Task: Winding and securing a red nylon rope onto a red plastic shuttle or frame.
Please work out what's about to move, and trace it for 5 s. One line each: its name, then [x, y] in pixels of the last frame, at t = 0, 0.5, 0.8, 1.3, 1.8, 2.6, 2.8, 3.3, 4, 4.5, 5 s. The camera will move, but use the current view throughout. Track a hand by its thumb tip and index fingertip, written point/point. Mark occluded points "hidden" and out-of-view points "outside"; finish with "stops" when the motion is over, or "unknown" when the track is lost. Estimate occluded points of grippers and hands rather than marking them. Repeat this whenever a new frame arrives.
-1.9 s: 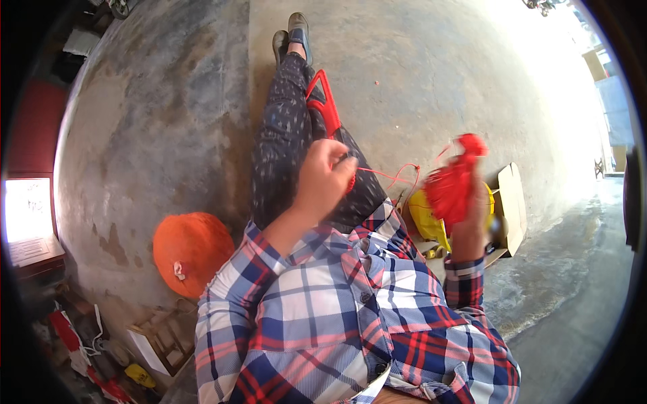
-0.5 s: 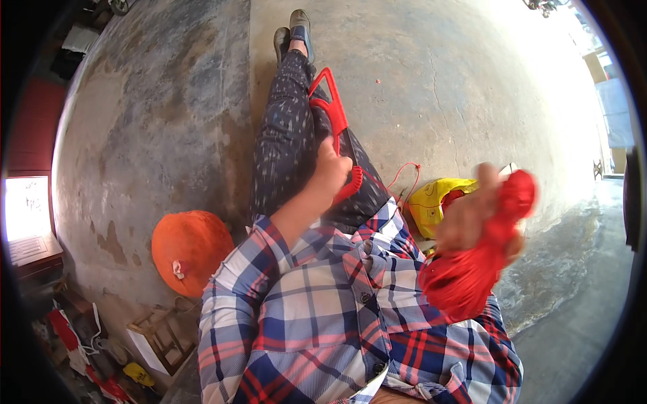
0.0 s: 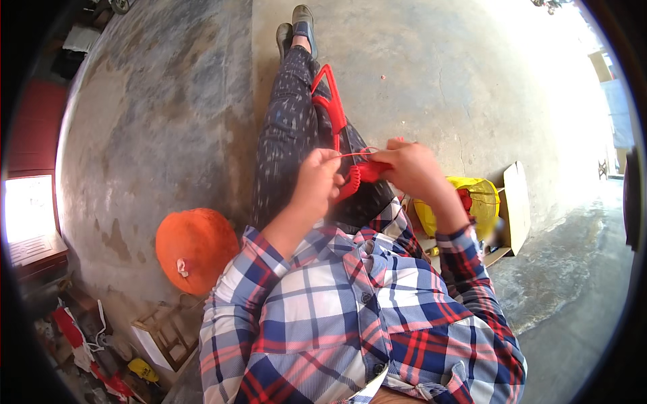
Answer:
bundle of red nylon rope: [376, 168] [363, 157] [485, 136] [498, 176] [397, 185] [315, 144] [314, 164] [437, 158] [427, 182] [440, 199] [352, 162]
left hand: [337, 157]/[338, 156] [328, 128]/[333, 132] [341, 144]/[347, 150] [343, 154]/[360, 160] [340, 162]/[354, 161] [334, 153]/[348, 136] [340, 172]/[345, 160] [349, 162]/[353, 145] [347, 171]/[347, 140] [367, 156]/[364, 144] [332, 143]/[330, 145]
right hand: [390, 173]/[376, 159] [352, 168]/[355, 142] [517, 118]/[493, 92] [506, 164]/[508, 147] [395, 181]/[390, 169] [399, 142]/[384, 144] [356, 176]/[354, 161] [477, 153]/[461, 141] [411, 180]/[407, 172] [445, 211]/[430, 190] [364, 171]/[359, 152]

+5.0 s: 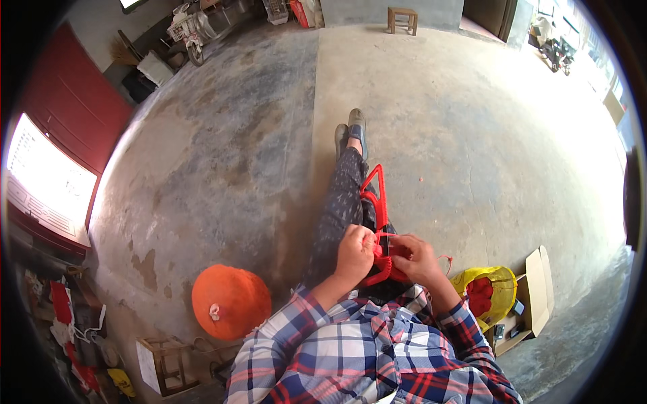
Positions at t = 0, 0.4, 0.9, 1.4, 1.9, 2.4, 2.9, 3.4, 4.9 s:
bundle of red nylon rope: [386, 250] [448, 245] [412, 267] [460, 270] [395, 244] [377, 258] [443, 229] [508, 322] [507, 261]
red rope-wrapped hanger frame: [381, 221] [386, 225] [385, 227] [387, 223] [382, 201] [382, 201] [386, 227] [386, 224] [382, 222]
left hand: [372, 234]/[371, 236] [384, 236]/[386, 241] [383, 242]/[383, 245] [384, 248]/[389, 250] [398, 243]/[405, 233] [370, 251]/[371, 242] [380, 244]/[380, 228] [384, 253]/[389, 235] [382, 245]/[389, 249]
right hand: [395, 258]/[393, 243] [471, 236]/[467, 215] [407, 257]/[404, 254] [461, 254]/[457, 254] [419, 264]/[397, 265] [390, 269]/[391, 254] [468, 230]/[458, 222] [531, 297]/[523, 303] [523, 234]/[506, 230]

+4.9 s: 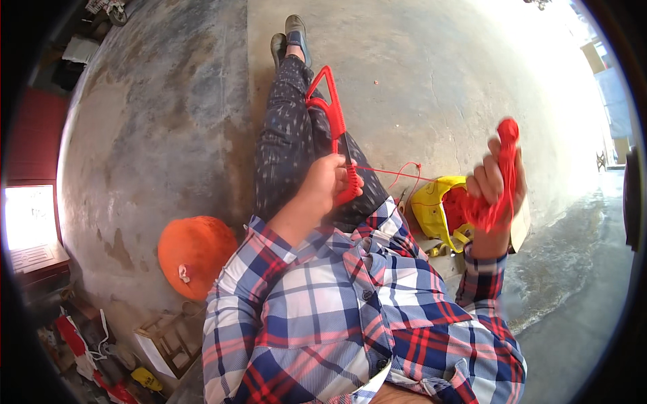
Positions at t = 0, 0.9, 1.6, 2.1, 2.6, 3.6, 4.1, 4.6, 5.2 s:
bundle of red nylon rope: [500, 180] [331, 141] [407, 145] [398, 181] [414, 193] [356, 170] [389, 169] [406, 162] [444, 180]
left hand: [342, 158]/[351, 163] [333, 150]/[339, 133] [340, 158]/[336, 145] [344, 173]/[348, 148] [348, 164]/[347, 142] [343, 158]/[341, 172] [344, 146]/[334, 158] [346, 146]/[342, 150] [346, 160]/[356, 164]
right hand: [517, 150]/[499, 142] [408, 146]/[391, 155] [439, 148]/[430, 129] [392, 170]/[384, 161] [410, 192]/[410, 181] [349, 178]/[351, 166] [413, 166]/[403, 147] [401, 153]/[393, 139] [442, 168]/[442, 169]

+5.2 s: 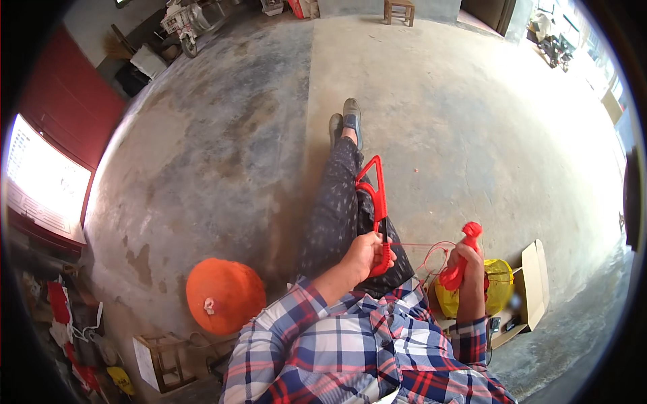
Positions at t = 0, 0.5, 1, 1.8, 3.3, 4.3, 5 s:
bundle of red nylon rope: [461, 258] [402, 245] [362, 248] [428, 252] [383, 242] [429, 243] [399, 233]
left hand: [381, 236]/[389, 241] [412, 247]/[416, 224] [372, 254]/[374, 246] [379, 247]/[386, 225] [375, 220]/[375, 222] [377, 235]/[389, 237] [399, 226]/[408, 213]
right hand: [460, 247]/[460, 248] [417, 247]/[393, 251] [384, 263]/[382, 247] [427, 244]/[419, 231] [387, 249]/[391, 230] [419, 240]/[416, 233] [438, 244]/[414, 230]

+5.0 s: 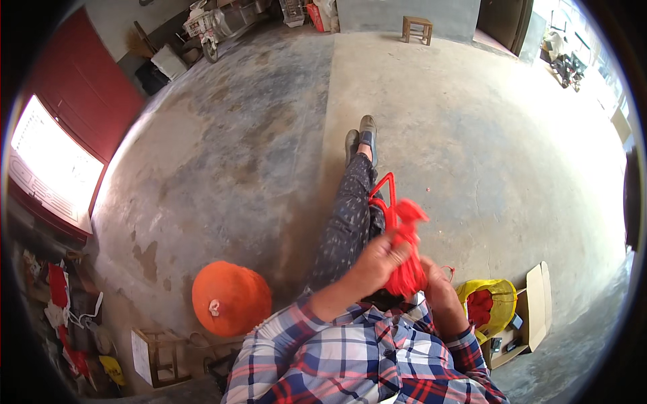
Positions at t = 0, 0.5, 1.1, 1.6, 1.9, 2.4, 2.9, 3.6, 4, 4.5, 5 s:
bundle of red nylon rope: [406, 250] [374, 271] [458, 243] [428, 268] [425, 277] [399, 266] [399, 265] [417, 267] [427, 274] [404, 269] [421, 278]
red rope-wrapped hanger frame: [389, 217] [389, 217] [390, 233] [395, 233] [394, 235] [385, 227] [389, 223] [388, 232] stops
left hand: [408, 243]/[416, 232] [371, 259]/[370, 254] [387, 254]/[391, 244] [385, 259]/[392, 238] [385, 257]/[392, 242] [375, 243]/[375, 242] [394, 244]/[392, 247] [379, 246]/[378, 233] [387, 254]/[388, 246] [385, 253]/[388, 245] [389, 256]/[389, 249]
right hand: [443, 262]/[421, 248] [388, 277]/[384, 261] [487, 243]/[482, 233] [421, 256]/[419, 250] [418, 275]/[421, 268] [413, 267]/[407, 258] [389, 263]/[389, 248] [408, 259]/[404, 257] [418, 268]/[417, 266] [387, 261]/[383, 263] [408, 274]/[406, 266]

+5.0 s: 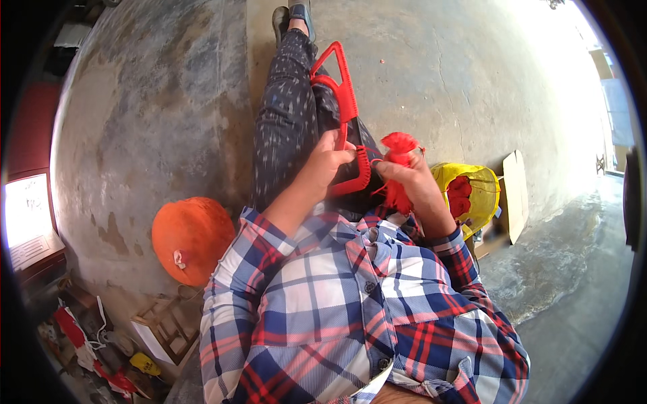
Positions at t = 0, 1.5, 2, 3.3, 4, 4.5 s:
bundle of red nylon rope: [398, 172] [408, 160] [290, 98] [392, 158] [508, 264] [373, 163]
left hand: [352, 145]/[350, 135] [356, 149]/[343, 121] [261, 88]/[275, 81] [345, 158]/[351, 127] [351, 153]/[352, 127] [328, 141]/[326, 149]
right hand: [381, 166]/[376, 156] [404, 139]/[389, 136] [411, 159]/[386, 144] [384, 160]/[373, 144] [547, 293]/[538, 276] [389, 169]/[380, 155]

